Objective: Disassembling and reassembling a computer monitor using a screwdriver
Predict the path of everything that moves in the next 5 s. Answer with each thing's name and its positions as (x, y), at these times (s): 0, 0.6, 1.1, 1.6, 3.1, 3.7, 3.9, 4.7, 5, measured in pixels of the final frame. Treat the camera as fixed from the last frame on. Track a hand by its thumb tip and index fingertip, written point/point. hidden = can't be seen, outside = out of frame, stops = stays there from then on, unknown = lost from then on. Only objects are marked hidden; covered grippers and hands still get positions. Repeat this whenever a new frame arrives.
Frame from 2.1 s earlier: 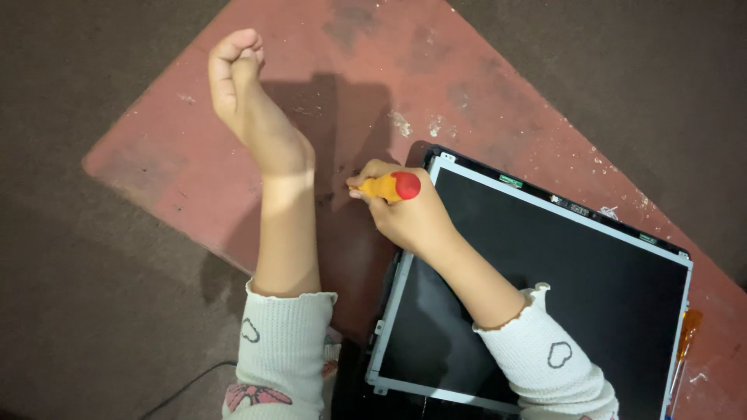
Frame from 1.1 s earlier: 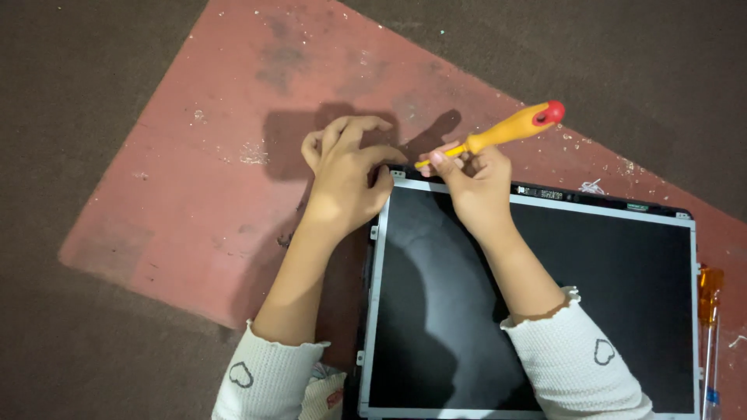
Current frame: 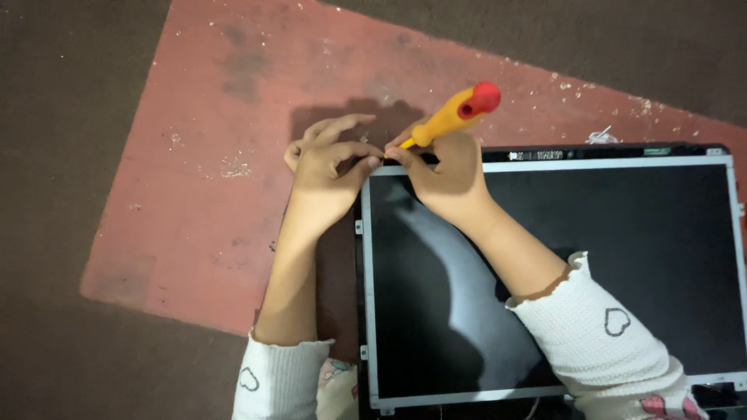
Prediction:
yellow screwdriver with red cap: (444, 120) (420, 127) (399, 113) (424, 102) (412, 109) (399, 127) (391, 133) (390, 127) (380, 114)
left hand: (377, 158)/(382, 155) (366, 161)/(375, 158) (365, 166)/(373, 162) (365, 166)/(375, 160) (367, 162)/(374, 157) (368, 163)/(373, 155) (366, 165)/(372, 154) (383, 162)/(378, 152) (380, 159)/(376, 158)
right hand: (391, 142)/(395, 139) (379, 153)/(384, 149) (374, 143)/(403, 153) (386, 140)/(393, 143) (385, 144)/(389, 144) (375, 149)/(385, 151) (369, 160)/(385, 150) (368, 153)/(382, 147) (376, 145)/(385, 142)

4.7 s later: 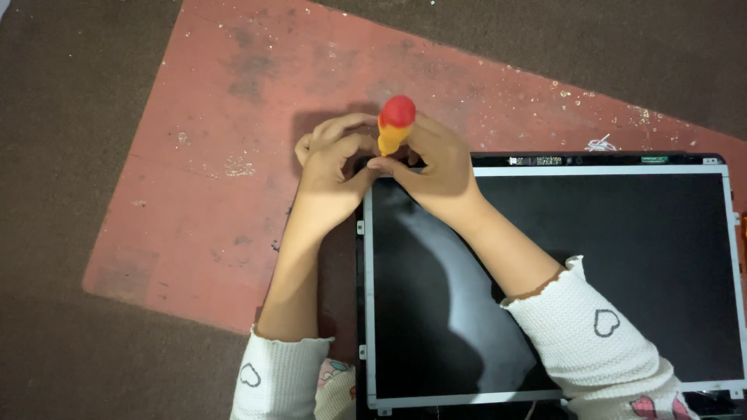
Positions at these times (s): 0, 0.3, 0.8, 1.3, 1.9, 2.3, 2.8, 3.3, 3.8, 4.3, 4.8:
yellow screwdriver with red cap: (393, 129) (384, 117) (383, 117) (403, 125) (396, 114) (398, 115) (400, 123) (412, 130) (407, 129) (404, 118) (400, 127)
right hand: (371, 154)/(385, 149) (379, 147)/(388, 144) (377, 150)/(385, 142) (379, 154)/(384, 145) (383, 138)/(383, 138) (386, 145)/(383, 137) stops

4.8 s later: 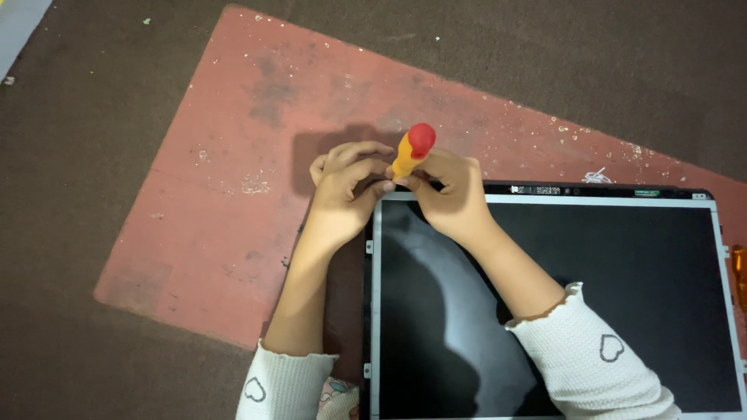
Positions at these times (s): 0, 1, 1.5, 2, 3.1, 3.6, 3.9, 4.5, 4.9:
yellow screwdriver with red cap: (411, 153) (415, 156) (398, 167) (418, 162) (442, 106) (582, 36) (717, 125) (672, 294) (611, 314)
opened computer monitor: (549, 327) (549, 327) (549, 327) (549, 327) (549, 327) (538, 312) (533, 292) (560, 268) (510, 244)
left hand: (397, 184)/(391, 179) (396, 181)/(393, 177) (390, 182)/(386, 178) (399, 187)/(394, 176) (348, 185)/(365, 183) (412, 399)/(408, 353) (429, 370)/(398, 322) (431, 199)/(428, 146) (457, 298)/(446, 233)
right hand: (397, 173)/(403, 178) (399, 171)/(401, 178) (396, 176)/(407, 191) (394, 179)/(395, 173) (403, 141)/(421, 141) (530, 52)/(540, 59) (662, 140)/(677, 140) (643, 256)/(644, 262) (569, 277)/(571, 273)

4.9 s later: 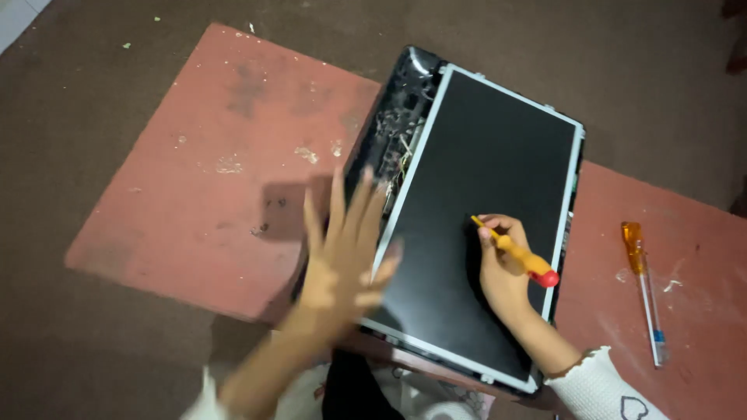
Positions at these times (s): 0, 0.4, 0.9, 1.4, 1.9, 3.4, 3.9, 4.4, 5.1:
yellow screwdriver with red cap: (518, 253) (359, 163) (305, 174) (352, 162) (391, 201) (362, 250) (345, 261) (347, 263) (313, 252)
tiny black screw: hidden hidden (274, 200) (291, 193) (334, 253) hidden hidden hidden hidden
left hand: (398, 241)/(386, 183) (350, 324)/(315, 283) (344, 319)/(317, 282) (346, 321)/(318, 283) (318, 287)/(303, 269) (322, 284)/(318, 279) (323, 288)/(321, 277) (323, 279)/(323, 274) (321, 278)/(318, 274)
right hand: (486, 227)/(488, 226) (314, 183)/(319, 185) (285, 194)/(286, 199) (309, 176)/(308, 184) (358, 221)/(362, 226) (325, 269)/(333, 276) (320, 281)/(336, 275) (321, 280)/(321, 278) (314, 277)/(321, 271)

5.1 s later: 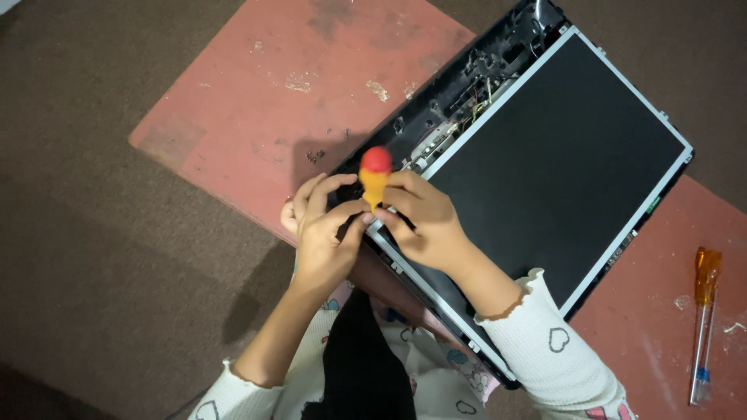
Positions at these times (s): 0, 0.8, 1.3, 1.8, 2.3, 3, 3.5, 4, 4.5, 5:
yellow screwdriver with red cap: (375, 181) (393, 198) (402, 196) (398, 198) (399, 188) (403, 192) (403, 196) (393, 189) (393, 191) (409, 196)
left hand: (371, 214)/(370, 209) (371, 218)/(373, 206) (373, 214)/(370, 211) (376, 216)/(371, 211) (384, 217)/(374, 210) (381, 214)/(374, 212) (382, 216)/(375, 210) (381, 214)/(373, 211) (374, 213)/(374, 214) (342, 203)/(329, 162)
right hand: (370, 206)/(378, 203) (372, 209)/(381, 208) (374, 216)/(372, 212) (374, 215)/(383, 196) (373, 212)/(385, 201) (375, 220)/(378, 203) (370, 223)/(376, 197) (372, 212)/(376, 198) stops

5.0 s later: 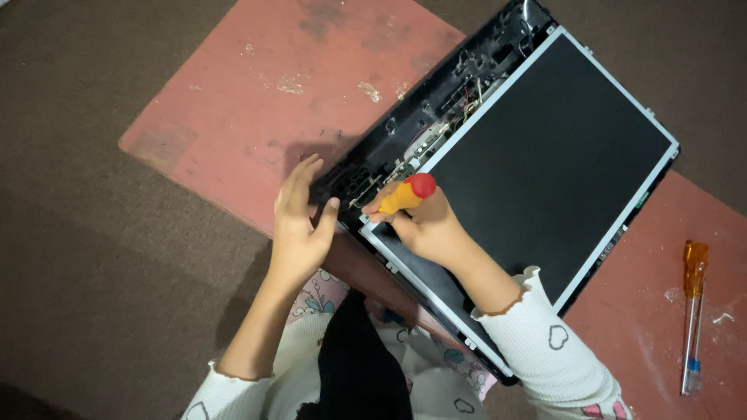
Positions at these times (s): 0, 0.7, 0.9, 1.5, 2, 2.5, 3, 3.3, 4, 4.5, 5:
yellow screwdriver with red cap: (403, 196) (379, 189) (377, 194) (383, 115) (366, 114) (339, 133) (511, 170) (610, 271) (556, 362) (551, 397) (521, 374)
tiny black screw: hidden hidden hidden hidden hidden hidden (418, 194) (505, 277) (487, 360) (446, 355) (428, 334)
left hand: (336, 204)/(323, 163) (335, 210)/(332, 176) (335, 209)/(335, 179) (346, 242)/(352, 223) (345, 236)/(356, 221) (344, 235)/(356, 220) (347, 241)/(354, 204) (391, 265)/(402, 246) (483, 358)/(485, 362) (439, 342)/(444, 345) (419, 331)/(425, 329)
right hand: (372, 212)/(373, 212) (360, 200)/(376, 217) (357, 203)/(377, 218) (335, 128)/(333, 123) (322, 125)/(323, 123) (308, 152)/(308, 147) (447, 186)/(443, 185) (554, 273)/(545, 271) (526, 359)/(518, 353) (480, 370)/(478, 358) (450, 342)/(452, 338)

